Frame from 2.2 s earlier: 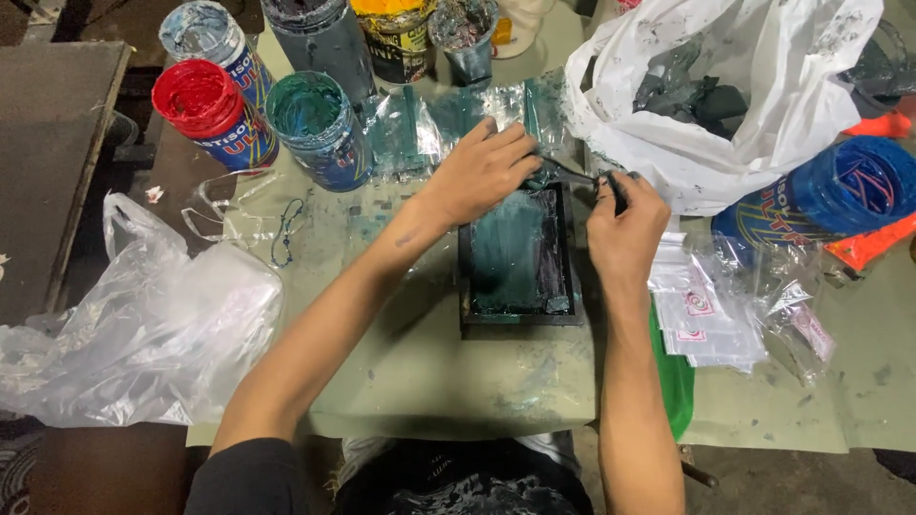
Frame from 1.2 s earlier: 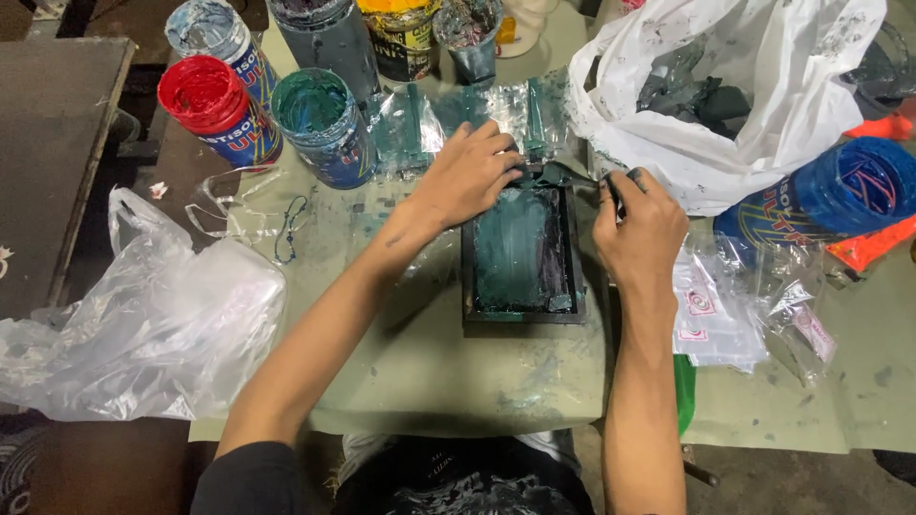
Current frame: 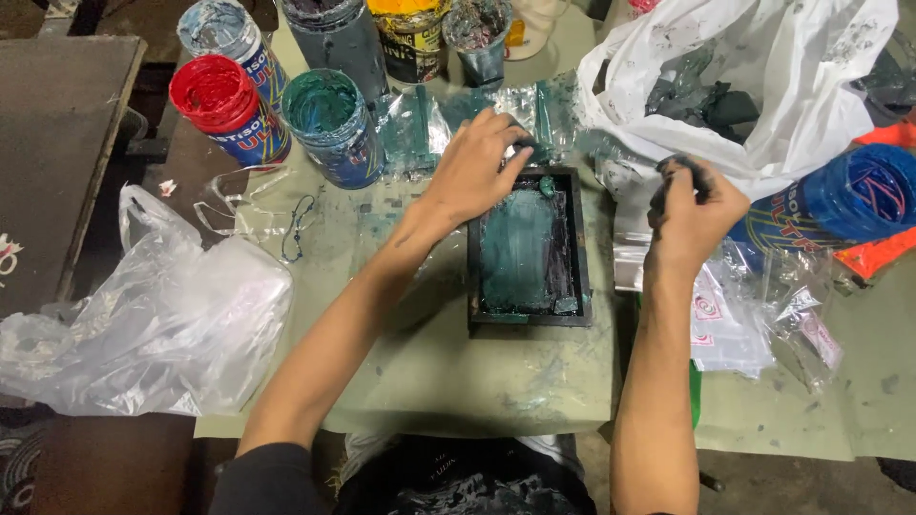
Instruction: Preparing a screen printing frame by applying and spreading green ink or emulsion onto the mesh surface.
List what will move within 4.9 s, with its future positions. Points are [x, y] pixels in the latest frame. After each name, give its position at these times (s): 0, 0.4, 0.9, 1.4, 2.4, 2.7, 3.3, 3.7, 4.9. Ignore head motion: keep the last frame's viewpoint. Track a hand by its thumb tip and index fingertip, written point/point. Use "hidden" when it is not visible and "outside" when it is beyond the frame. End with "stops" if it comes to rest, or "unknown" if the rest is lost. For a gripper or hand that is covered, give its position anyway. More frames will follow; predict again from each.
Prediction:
ink-covered spoon: [630, 157] [419, 68] [333, 92] hidden hidden hidden hidden hidden hidden
small ink-covered squeegee: hidden hidden hidden hidden [538, 171] [574, 177] [563, 180] [573, 176] [556, 185]
clear plastic strip: [418, 223] [418, 223] [418, 223] [418, 223] [418, 223] [418, 223] [425, 240] [426, 242] [431, 244]
left hand: [528, 151]/[525, 146] [526, 168]/[528, 171] [504, 167]/[496, 176] [508, 152]/[515, 138] [510, 166]/[506, 133] [467, 171]/[463, 148] [450, 202]/[443, 187] [466, 195]/[460, 194] [464, 203]/[449, 210]
right hand: [669, 169]/[658, 177] [450, 61]/[443, 51] [337, 101]/[340, 72] [505, 52]/[489, 26] [543, 183]/[524, 145] [577, 188]/[570, 159] [568, 179]/[567, 166] [572, 178]/[574, 167] [552, 186]/[556, 171]

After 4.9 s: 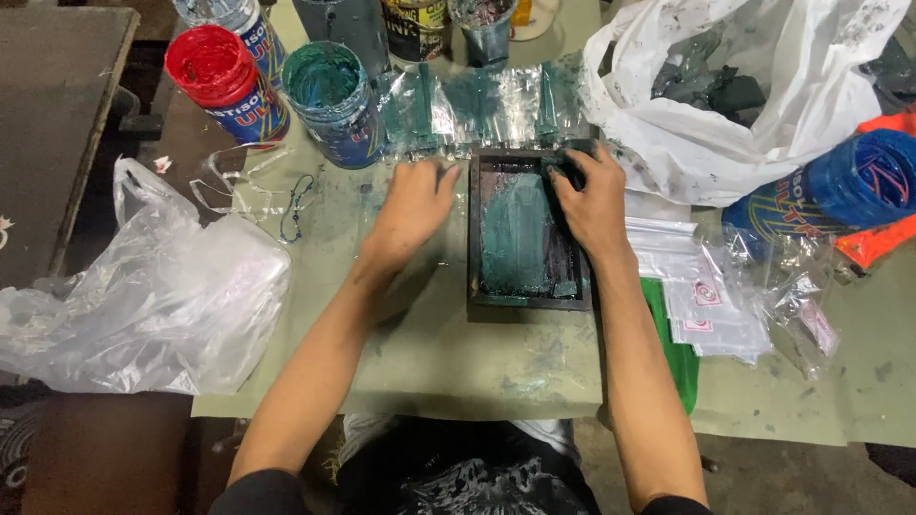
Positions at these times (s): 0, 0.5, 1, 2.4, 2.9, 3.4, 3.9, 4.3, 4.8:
small ink-covered squeegee: [560, 166] [565, 165] [565, 167] [570, 147] [554, 165] [551, 165] [517, 179] [520, 183] [532, 207]
clear plastic strip: [432, 225] [431, 226] [428, 229] [398, 223] stops
left hand: [466, 183]/[450, 191] [443, 209]/[419, 186] [428, 211]/[406, 194] [487, 195]/[467, 181] [470, 204]/[453, 183] [467, 205]/[450, 184] [516, 195]/[506, 140] [514, 187]/[498, 133] [510, 185]/[496, 132]
right hand: [556, 166]/[560, 151] [561, 159]/[565, 146] [562, 168]/[561, 160] [564, 147]/[563, 139] [551, 160]/[547, 154] [547, 168]/[550, 155] [533, 203]/[515, 186] [522, 202]/[519, 201] [545, 233]/[524, 215]

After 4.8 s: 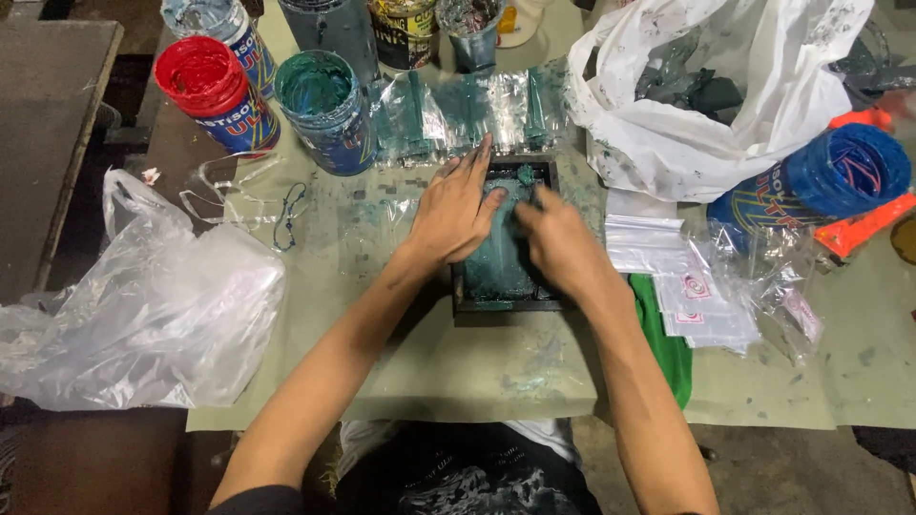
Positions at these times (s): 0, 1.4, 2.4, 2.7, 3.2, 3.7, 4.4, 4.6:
small ink-covered squeegee: [524, 207] [508, 197] [502, 225] [508, 263] [504, 182] [498, 235] [531, 199] [546, 196]
left hand: [503, 185]/[488, 135] [505, 188]/[488, 135] [502, 187]/[483, 133] [504, 188]/[484, 136] [501, 186]/[484, 136] [505, 189]/[486, 137] [510, 186]/[487, 125] [467, 170]/[455, 121]
right hand: [537, 233]/[516, 215] [515, 216]/[499, 212] [515, 241]/[495, 231] [523, 280]/[501, 272] [515, 201]/[499, 193] [506, 251]/[490, 248] [535, 208]/[531, 192] [552, 201]/[550, 184]

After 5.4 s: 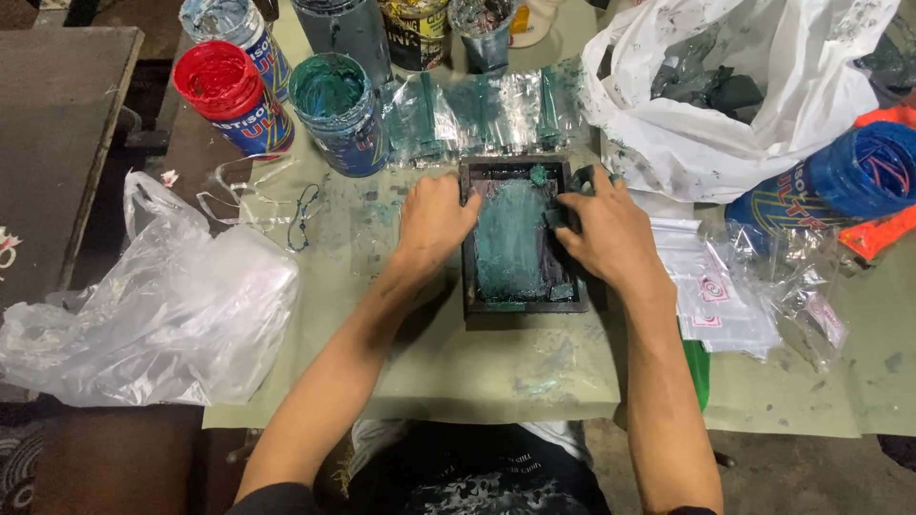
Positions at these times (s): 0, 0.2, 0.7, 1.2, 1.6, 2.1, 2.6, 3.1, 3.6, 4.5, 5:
black screen printing frame: [522, 235] [522, 233] [523, 233] [526, 223] [561, 206] [659, 155] [636, 143] [590, 150] [527, 180] [474, 196] [475, 200]
small ink-covered squeegee: [557, 213] [558, 213] [561, 209] [566, 198] [612, 176] [708, 130] [688, 112] [639, 123] [582, 142] [518, 144] [518, 143]
clear plastic strip: [389, 230] [389, 230] [431, 234] [436, 242] [449, 238] [456, 234] [451, 232] [459, 233] [535, 224] stops
left hand: [473, 198]/[456, 198] [476, 193]/[459, 193] [466, 171]/[454, 208] [466, 169]/[458, 210] [479, 182]/[456, 208] [459, 213]/[445, 224] [427, 186]/[428, 186] [360, 223]/[370, 188] [385, 156]/[392, 149] [433, 168]/[419, 135] [433, 174]/[421, 144]
right hand: [563, 232]/[561, 201] [560, 226]/[563, 201] [559, 217]/[573, 196] [558, 209]/[581, 181] [604, 192]/[623, 170] [702, 145]/[708, 132] [678, 125]/[691, 125] [629, 137]/[631, 124] [571, 158]/[575, 137] [522, 159]/[518, 130] [524, 156]/[519, 133]

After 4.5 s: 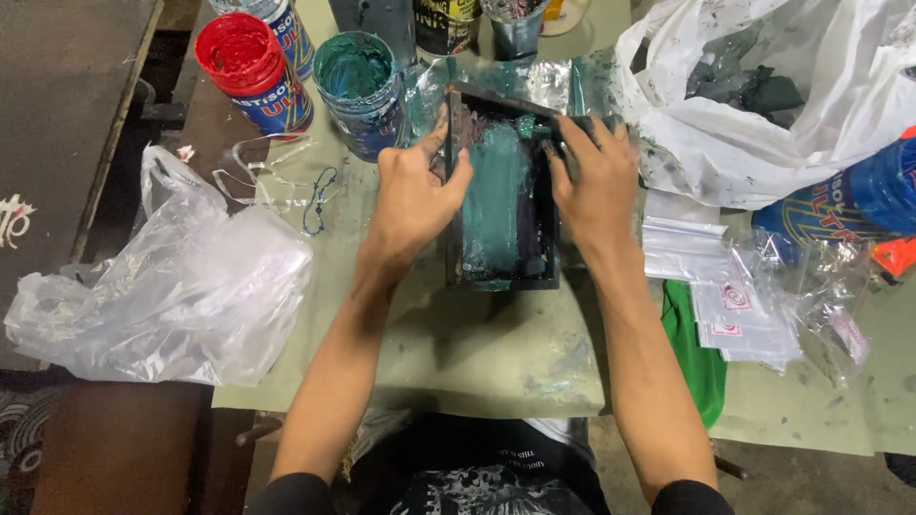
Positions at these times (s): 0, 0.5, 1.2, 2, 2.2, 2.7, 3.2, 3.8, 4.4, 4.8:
black screen printing frame: [502, 189] [503, 193] [512, 183] [477, 220] stops
small ink-covered squeegee: [551, 137] [550, 136] [616, 98] [531, 141] [520, 144] [516, 148] [496, 171] [479, 168] [474, 208] [477, 158]
left hand: [463, 157]/[451, 122] [464, 164]/[452, 132] [454, 134]/[446, 116] [423, 181]/[417, 168] [423, 191]/[415, 177] [422, 190]/[415, 195] [429, 194]/[416, 197] [422, 188]/[420, 160] stops
right hand: [553, 153]/[553, 123] [555, 150]/[552, 125] [617, 101]/[617, 90] [528, 142]/[535, 137] [515, 149]/[518, 143] [512, 157]/[517, 146] [492, 182]/[491, 158] [488, 183]/[485, 183] [485, 228]/[471, 231] [483, 173]/[476, 170]

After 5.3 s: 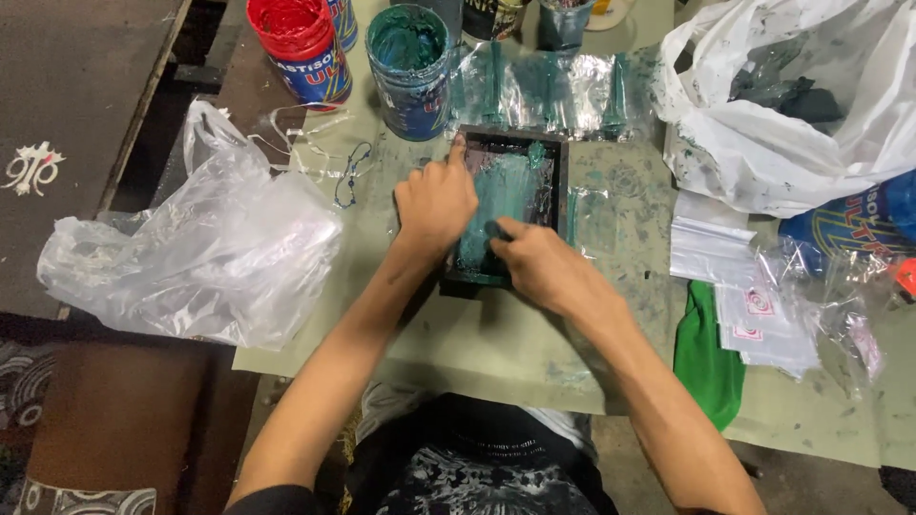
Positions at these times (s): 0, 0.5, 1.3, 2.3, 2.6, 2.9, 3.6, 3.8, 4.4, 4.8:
black screen printing frame: [505, 210] [505, 210] [504, 210] [507, 219] [510, 217] [509, 216] [508, 200] [499, 192] [493, 179] [482, 169]
small ink-covered squeegee: [498, 236] [504, 141] [507, 202] [497, 214] [525, 181] [508, 194] [503, 185] [496, 177] [481, 161] [469, 151]
left hand: [459, 173]/[458, 145] [458, 173]/[459, 142] [459, 173]/[460, 144] [466, 177]/[466, 152] [463, 169]/[463, 152] [463, 168]/[456, 151] [453, 157]/[445, 151] [449, 147]/[437, 141] [436, 127]/[429, 122] [425, 124]/[414, 116]
right hand: [518, 264]/[509, 274] [517, 155]/[505, 155] [520, 217]/[508, 225] [506, 228]/[498, 241] [556, 208]/[521, 186] [523, 206]/[503, 187] [606, 202]/[610, 151] [615, 199]/[614, 154] [636, 175]/[629, 155] [658, 171]/[658, 163]

